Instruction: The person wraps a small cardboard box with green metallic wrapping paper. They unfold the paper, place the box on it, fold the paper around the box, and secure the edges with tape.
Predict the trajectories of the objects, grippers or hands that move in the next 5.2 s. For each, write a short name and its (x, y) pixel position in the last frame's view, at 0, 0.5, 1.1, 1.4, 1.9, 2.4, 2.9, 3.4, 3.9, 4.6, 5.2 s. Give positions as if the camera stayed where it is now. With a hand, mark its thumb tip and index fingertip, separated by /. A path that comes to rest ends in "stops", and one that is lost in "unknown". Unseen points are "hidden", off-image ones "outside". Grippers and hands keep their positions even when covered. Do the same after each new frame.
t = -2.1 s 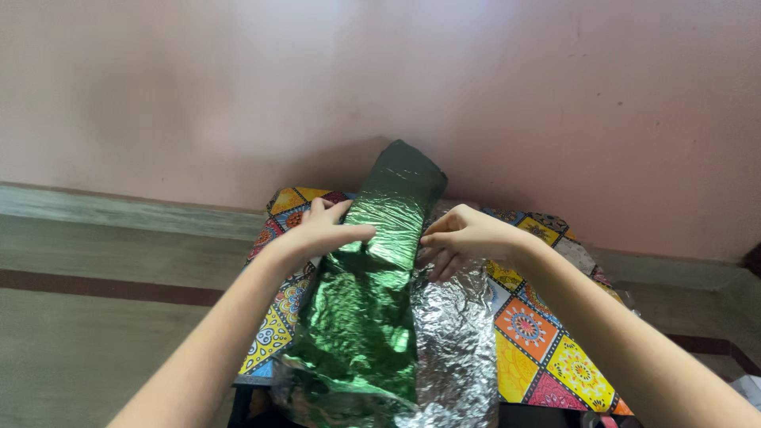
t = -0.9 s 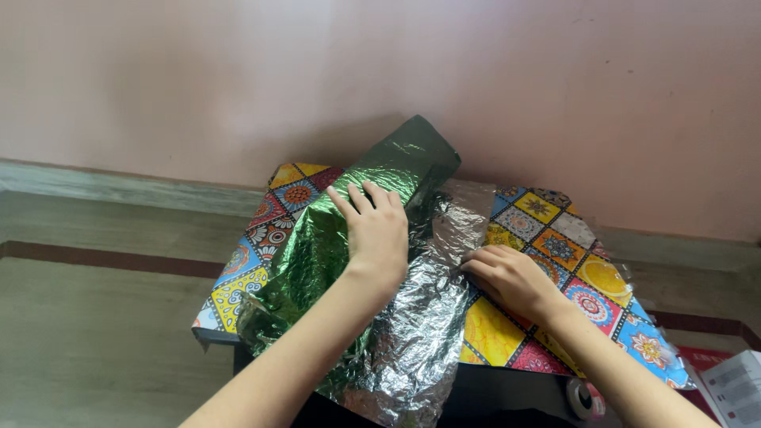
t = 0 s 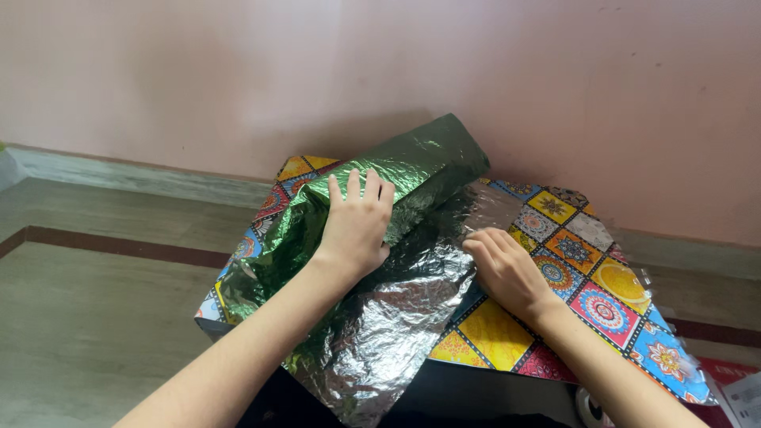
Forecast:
green metallic wrapping paper around a box: (371, 238) (388, 219) (405, 217) (404, 218) (405, 224) (404, 219) (404, 219) (399, 217) (400, 219) (405, 214) (395, 210)
left hand: (381, 246)/(382, 186) (366, 231)/(377, 167) (382, 215)/(405, 173) (386, 214)/(406, 172) (400, 242)/(403, 177) (398, 223)/(424, 182) (401, 218)/(425, 181) (435, 256)/(430, 192) (568, 281)/(560, 240) (570, 292)/(564, 264) (568, 290)/(560, 263)
right hand: (476, 259)/(467, 245) (448, 288)/(438, 271) (417, 307)/(419, 288) (413, 309)/(415, 287) (416, 310)/(417, 306) (425, 312)/(414, 298) (423, 319)/(416, 299) (469, 334)/(465, 315) (613, 281)/(612, 272) (599, 213)/(599, 224) (585, 206)/(591, 204)

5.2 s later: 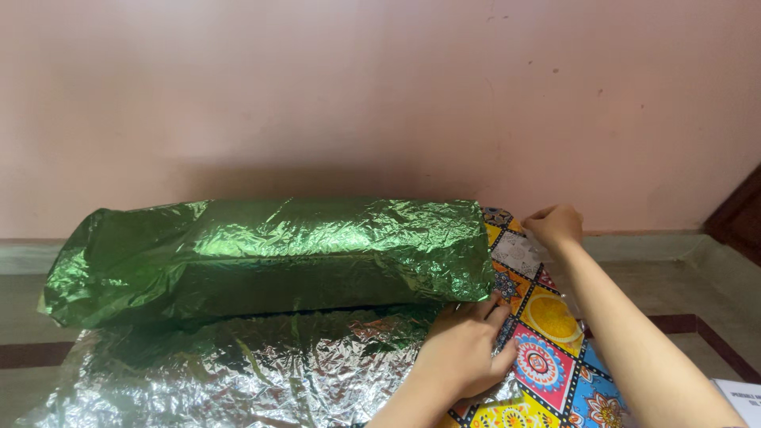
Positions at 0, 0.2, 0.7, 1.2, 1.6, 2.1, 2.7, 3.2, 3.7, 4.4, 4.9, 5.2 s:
green metallic wrapping paper around a box: (279, 285) (280, 285) (276, 291) (273, 293) (280, 288) (272, 296) (272, 296) (284, 305) (271, 308) (279, 286) (282, 283) (296, 290)
small piece of clear tape: hidden hidden hidden (517, 218) (529, 251) (515, 315) (432, 378) (379, 356) (348, 354) (346, 310) (352, 269) (374, 242)
left hand: (513, 346)/(502, 307) (516, 347)/(503, 306) (517, 347)/(504, 306) (517, 346)/(503, 303) (511, 333)/(495, 319) (507, 326)/(500, 320) (422, 393)/(421, 385) outside/(300, 421) (305, 423)/(291, 408) (279, 332)/(262, 330) (273, 309)/(255, 309) (283, 316)/(262, 313)
right hand: (525, 222)/(531, 218) (523, 223)/(526, 221) (517, 231)/(515, 227) (534, 215)/(524, 214) (542, 252)/(531, 254) (531, 318)/(518, 313) (449, 388)/(445, 380) outside/(394, 352) (368, 418)/(358, 349) (365, 371)/(360, 306) (366, 341)/(361, 267) (396, 313)/(385, 234)

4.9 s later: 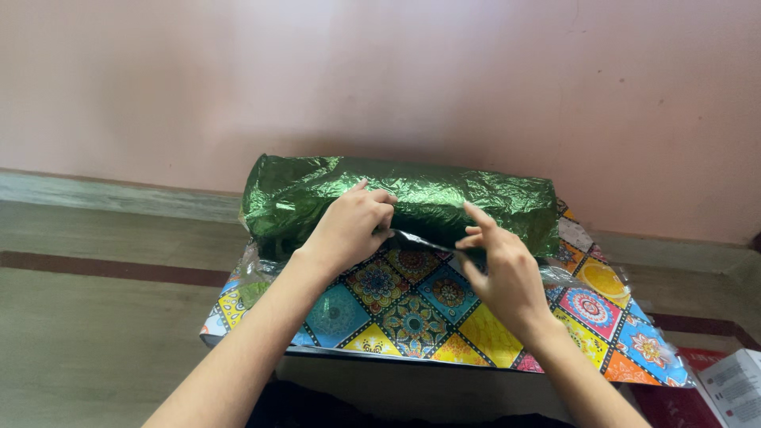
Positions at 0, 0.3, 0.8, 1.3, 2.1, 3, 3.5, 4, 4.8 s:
green metallic wrapping paper around a box: (402, 212) (413, 217) (422, 219) (428, 224) (423, 223) stops
small piece of clear tape: (458, 203) (474, 187) (480, 187) (492, 178) (497, 183) (493, 183) (430, 194) (427, 203) (427, 204)
left hand: (389, 233)/(378, 230) (400, 235)/(387, 230) (408, 233)/(404, 223) (389, 211)/(372, 205) (352, 216)/(345, 214) (441, 259)/(433, 215) (442, 260)/(436, 215) (441, 257)/(437, 212) (439, 253)/(437, 208)
right hand: (460, 257)/(469, 200) (484, 239)/(484, 181) (491, 221)/(490, 179) (495, 217)/(502, 176) (503, 216)/(508, 175) (498, 215)/(504, 174) (433, 193)/(435, 193) (430, 204)/(433, 200) (430, 207)/(432, 198)

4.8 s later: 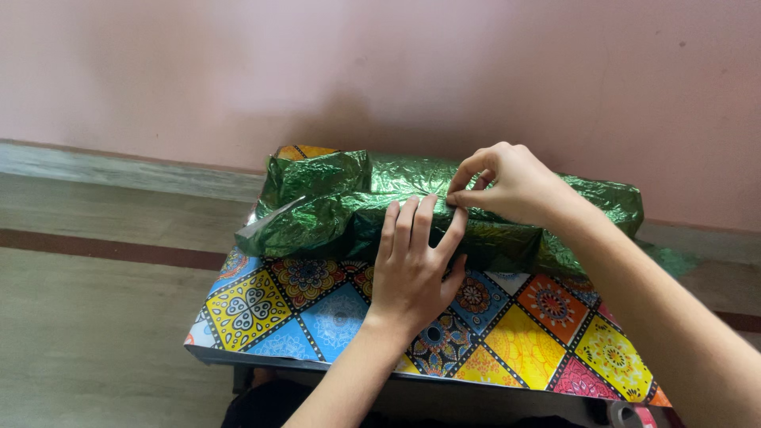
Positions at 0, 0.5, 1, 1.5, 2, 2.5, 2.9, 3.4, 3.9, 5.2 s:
green metallic wrapping paper around a box: (442, 215) (443, 214) (444, 213) (443, 212) (444, 215) (440, 214) (440, 215) (447, 217) (443, 224) (436, 235)
small piece of clear tape: (448, 197) (451, 192) (451, 195) (453, 196) (455, 199) (448, 188) (451, 189) (452, 207) (453, 226) hidden
left hand: (460, 256)/(463, 205) (459, 258)/(461, 206) (466, 229)/(430, 181) (464, 232)/(433, 179) (465, 234)/(437, 185) (462, 234)/(432, 184) (464, 235)/(435, 188) (412, 212)/(390, 182) (394, 243)/(382, 232) (368, 279)/(362, 164)
right hand: (452, 202)/(454, 190) (456, 198)/(454, 187) (455, 199)/(455, 189) (457, 202)/(463, 193) (457, 202)/(473, 184) (448, 186)/(459, 186) (456, 191)/(457, 182) (465, 187)/(488, 147) (503, 203)/(504, 176) (506, 275)/(510, 243)

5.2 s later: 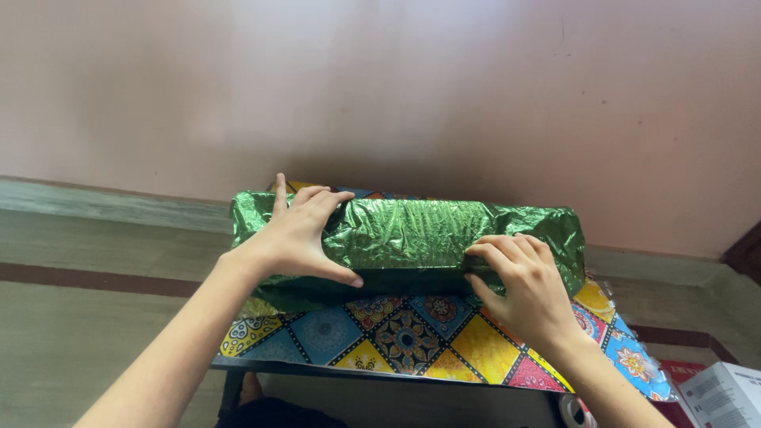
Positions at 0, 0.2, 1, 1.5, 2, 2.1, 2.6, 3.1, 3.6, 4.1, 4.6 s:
green metallic wrapping paper around a box: (410, 248) (403, 251) (403, 249) (400, 250) (385, 246) (378, 246) (430, 263) (447, 263) (451, 264) (454, 275) (458, 276)
left hand: (353, 289)/(347, 191) (354, 285)/(340, 191) (360, 263)/(355, 208) (363, 263)/(351, 181) (372, 213)/(326, 198) (376, 209)/(327, 214) (391, 233)/(384, 282) (412, 291)/(399, 258) (426, 364)/(389, 298) (400, 392)/(384, 324) (419, 384)/(413, 317)
right hand: (471, 281)/(472, 253) (467, 280)/(467, 244) (391, 277)/(391, 224) (458, 273)/(472, 217) (451, 288)/(466, 261) (441, 297)/(453, 263) (472, 284)/(464, 254) (521, 300)/(491, 285) (496, 374)/(510, 354) (500, 396)/(526, 358) (521, 379)/(527, 357)

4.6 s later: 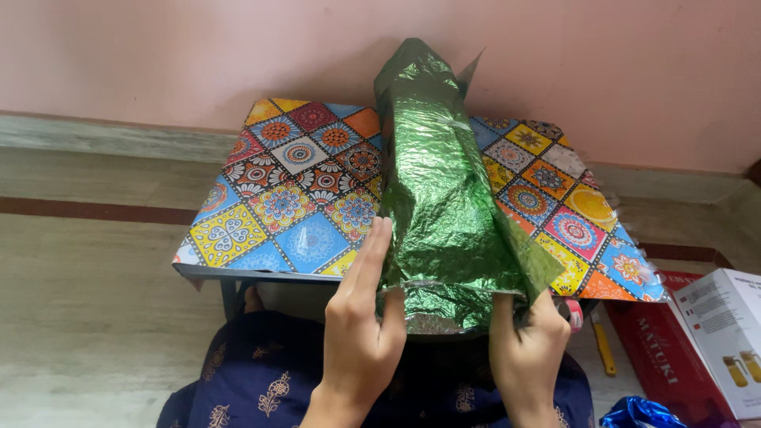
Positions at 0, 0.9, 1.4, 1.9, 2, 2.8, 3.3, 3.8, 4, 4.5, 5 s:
green metallic wrapping paper around a box: (440, 184) (436, 177) (429, 173) (427, 173) (433, 175) (431, 172) (431, 174) (426, 166) (426, 166) (431, 162) (428, 159)
left hand: (394, 286)/(388, 221) (456, 134)/(465, 121) (447, 139)/(458, 124) (447, 140)/(457, 114) (447, 140)/(456, 117) (446, 137)/(452, 116) (434, 155)/(442, 141) (419, 231)/(422, 212) (408, 208)/(406, 199) (411, 190)/(392, 182) (408, 206)/(392, 181)
right hand: (504, 286)/(512, 267) (469, 252)/(500, 209) (475, 231)/(491, 198) (474, 267)/(493, 235) (452, 266)/(494, 211) (465, 287)/(480, 256) (515, 171)/(509, 139) (430, 235)/(428, 198) (482, 209)/(484, 189) (451, 200)/(482, 193) (445, 201)/(461, 188)

